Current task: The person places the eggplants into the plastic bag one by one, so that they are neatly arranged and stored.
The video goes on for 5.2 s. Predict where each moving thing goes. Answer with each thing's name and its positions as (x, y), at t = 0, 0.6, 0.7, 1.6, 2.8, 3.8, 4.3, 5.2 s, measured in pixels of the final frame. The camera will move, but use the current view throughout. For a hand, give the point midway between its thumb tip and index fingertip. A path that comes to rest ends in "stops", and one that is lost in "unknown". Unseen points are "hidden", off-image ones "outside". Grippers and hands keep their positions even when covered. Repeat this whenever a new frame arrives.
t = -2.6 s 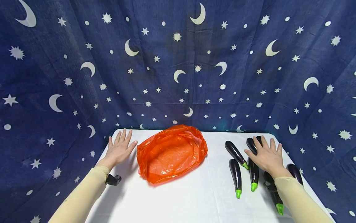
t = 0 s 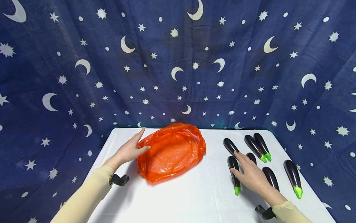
purple eggplant with green stem: (234, 173) (234, 173) (234, 173) (233, 172) (233, 171) (233, 171) (233, 171) (230, 160)
right hand: (235, 162) (237, 167) (237, 168) (239, 171) (237, 168) (236, 169) (236, 169) (234, 158)

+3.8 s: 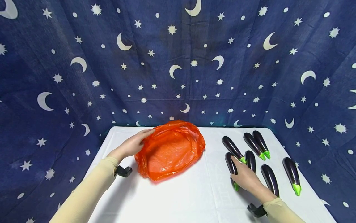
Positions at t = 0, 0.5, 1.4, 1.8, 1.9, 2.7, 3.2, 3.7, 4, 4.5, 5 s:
orange plastic bag: (170, 151) (171, 151) (171, 149) (171, 149) (171, 149) (179, 145) stops
purple eggplant with green stem: (232, 169) (232, 169) (229, 158) (215, 150) (210, 149) (171, 146) (160, 150) (157, 151) (156, 152) (155, 153) (155, 155)
left hand: (150, 137) (149, 135) (150, 135) (150, 134) (151, 134) (155, 131) (156, 131) (156, 131) stops
right hand: (235, 167) (235, 167) (233, 156) (218, 148) (213, 147) (174, 146) (160, 149) (157, 150) (156, 152) (155, 153) (159, 150)

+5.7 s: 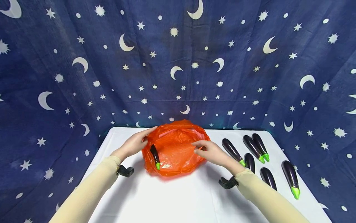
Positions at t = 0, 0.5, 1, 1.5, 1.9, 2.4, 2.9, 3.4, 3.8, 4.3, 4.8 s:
right hand: (194, 150) (228, 141) (235, 143) (232, 146) stops

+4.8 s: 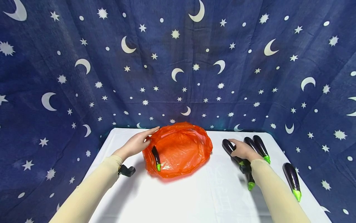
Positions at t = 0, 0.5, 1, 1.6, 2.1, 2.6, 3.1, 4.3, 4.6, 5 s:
purple eggplant with green stem: (231, 150) (231, 146) (229, 141) (213, 146) (197, 151) (180, 147) (167, 149) (161, 152) stops
right hand: (233, 148) (232, 143) (230, 136) (214, 142) (197, 147) (180, 143) (167, 145) (162, 149) stops

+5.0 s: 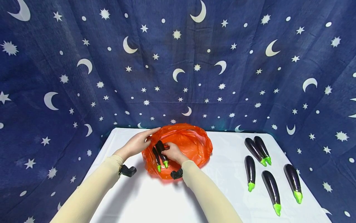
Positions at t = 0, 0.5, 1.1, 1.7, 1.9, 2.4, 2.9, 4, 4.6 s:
right hand: (162, 150) (163, 150) (165, 149) (174, 150) (180, 151) (209, 146) (241, 147) (261, 158) (267, 165)

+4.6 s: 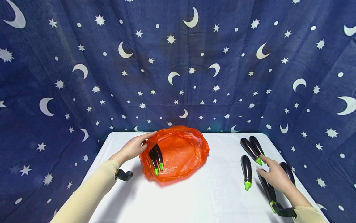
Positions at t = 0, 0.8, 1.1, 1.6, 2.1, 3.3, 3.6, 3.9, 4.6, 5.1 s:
right hand: (262, 164) (266, 175) (268, 178) (269, 180) (270, 181) (269, 182) (268, 182) (269, 182) (269, 182) (271, 178)

